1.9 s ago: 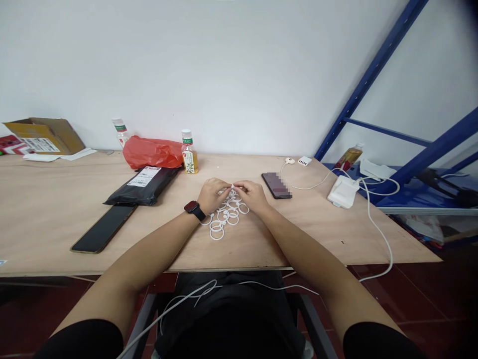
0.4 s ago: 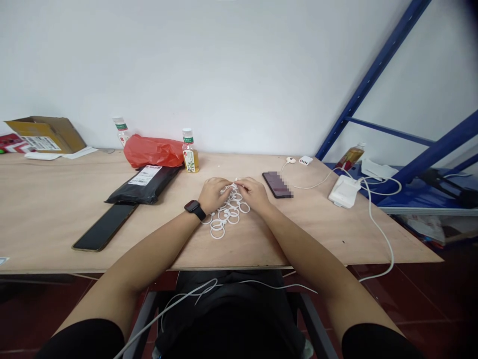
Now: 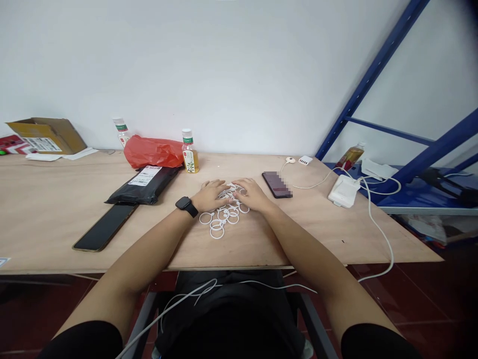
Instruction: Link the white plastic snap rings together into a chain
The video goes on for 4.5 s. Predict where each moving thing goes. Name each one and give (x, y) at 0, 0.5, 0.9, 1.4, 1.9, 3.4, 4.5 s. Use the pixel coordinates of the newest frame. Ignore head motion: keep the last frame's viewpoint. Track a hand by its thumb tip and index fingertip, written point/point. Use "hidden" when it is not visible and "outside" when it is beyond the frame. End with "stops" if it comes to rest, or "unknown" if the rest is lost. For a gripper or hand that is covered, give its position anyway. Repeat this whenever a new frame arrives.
pile of white plastic snap rings: (227, 209) (227, 206) (229, 202) (230, 195) (229, 197) (229, 187) (229, 183)
left hand: (232, 202)/(231, 188) (221, 224)/(228, 189) (230, 212)/(226, 186) (230, 198)/(226, 182) (225, 217)/(227, 188) (226, 185)/(226, 181) (225, 191)/(228, 191)
right hand: (234, 193)/(229, 183) (232, 220)/(227, 189) (230, 215)/(228, 186) (231, 202)/(232, 182) (232, 213)/(231, 184) (234, 188)/(231, 187) (227, 196)/(225, 199)

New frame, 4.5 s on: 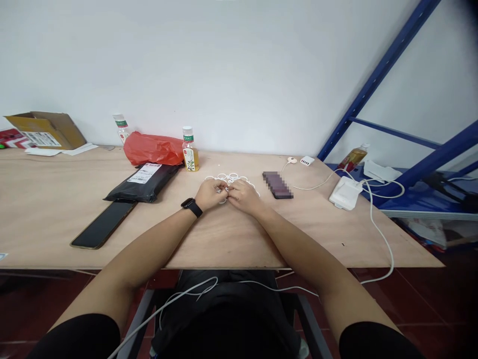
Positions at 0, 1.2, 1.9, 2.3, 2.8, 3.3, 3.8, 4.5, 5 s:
right hand: (227, 195)/(225, 198) (228, 192)/(225, 191) (235, 199)/(235, 201) (234, 194)/(232, 193) (233, 194)/(231, 188) (233, 193)/(231, 190) (233, 194)/(231, 192) (233, 197)/(231, 197) (235, 189)/(232, 190)

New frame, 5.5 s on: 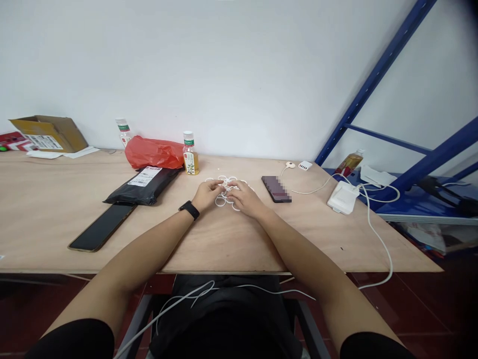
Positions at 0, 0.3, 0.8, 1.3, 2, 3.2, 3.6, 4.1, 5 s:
white plastic snap ring: (236, 206) (236, 206) (236, 206) (236, 206) hidden (235, 207) (233, 214) stops
left hand: (224, 185)/(224, 182) (224, 189)/(226, 185) (225, 191)/(228, 189) (224, 192)/(228, 190) (224, 195)/(229, 194) (218, 198)/(220, 194) (218, 191)/(223, 187) (226, 192)/(232, 189) (233, 199)/(232, 197)
right hand: (230, 196)/(227, 197) (229, 197)/(227, 199) (228, 197)/(225, 199) (227, 198)/(225, 200) (230, 197)/(225, 195) (237, 203)/(231, 204) (229, 209)/(230, 210) (230, 195)/(231, 193) (237, 198)/(233, 200)

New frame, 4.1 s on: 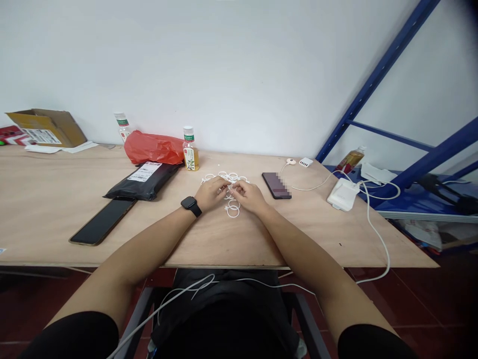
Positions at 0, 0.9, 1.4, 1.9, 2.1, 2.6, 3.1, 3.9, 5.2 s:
white plastic snap ring: (231, 195) (233, 201) (234, 202) (231, 207) (228, 214) stops
white plastic snap ring: hidden hidden hidden hidden hidden (238, 191) (240, 193) (234, 203) hidden
left hand: (226, 188)/(232, 185) (233, 195)/(232, 193) (231, 195)/(234, 195) (226, 195)/(228, 196) (227, 193)/(229, 193) (231, 195)/(234, 194) (224, 184)/(225, 178) (221, 188)/(219, 189) (231, 190)/(232, 193)
right hand: (230, 191)/(232, 189) (237, 194)/(233, 196) (238, 192)/(231, 193) (236, 198)/(230, 199) (236, 194)/(232, 195) (238, 186)/(233, 180) (244, 187)/(238, 186) (237, 194)/(230, 197) (236, 193)/(231, 192)

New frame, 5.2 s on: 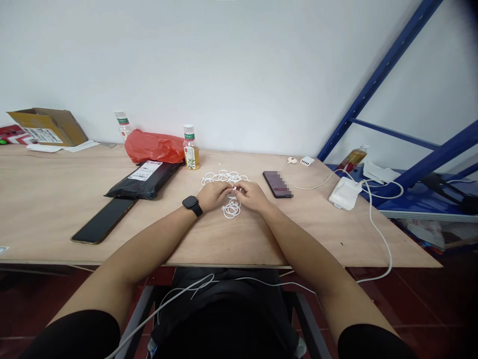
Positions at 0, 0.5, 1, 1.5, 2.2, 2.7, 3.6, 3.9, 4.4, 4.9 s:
white plastic snap ring: (232, 195) (234, 200) (235, 200) (234, 204) (223, 217) stops
white plastic snap ring: hidden hidden hidden hidden hidden (231, 187) (232, 197) (232, 195) stops
left hand: (231, 189)/(232, 191) (234, 194)/(234, 194) (234, 193)/(234, 193) (220, 187)/(214, 185) (224, 183)/(224, 184) (228, 187)/(231, 187) (230, 190)/(232, 192) (229, 189)/(231, 191) (227, 189)/(232, 187) (225, 192)/(235, 189)

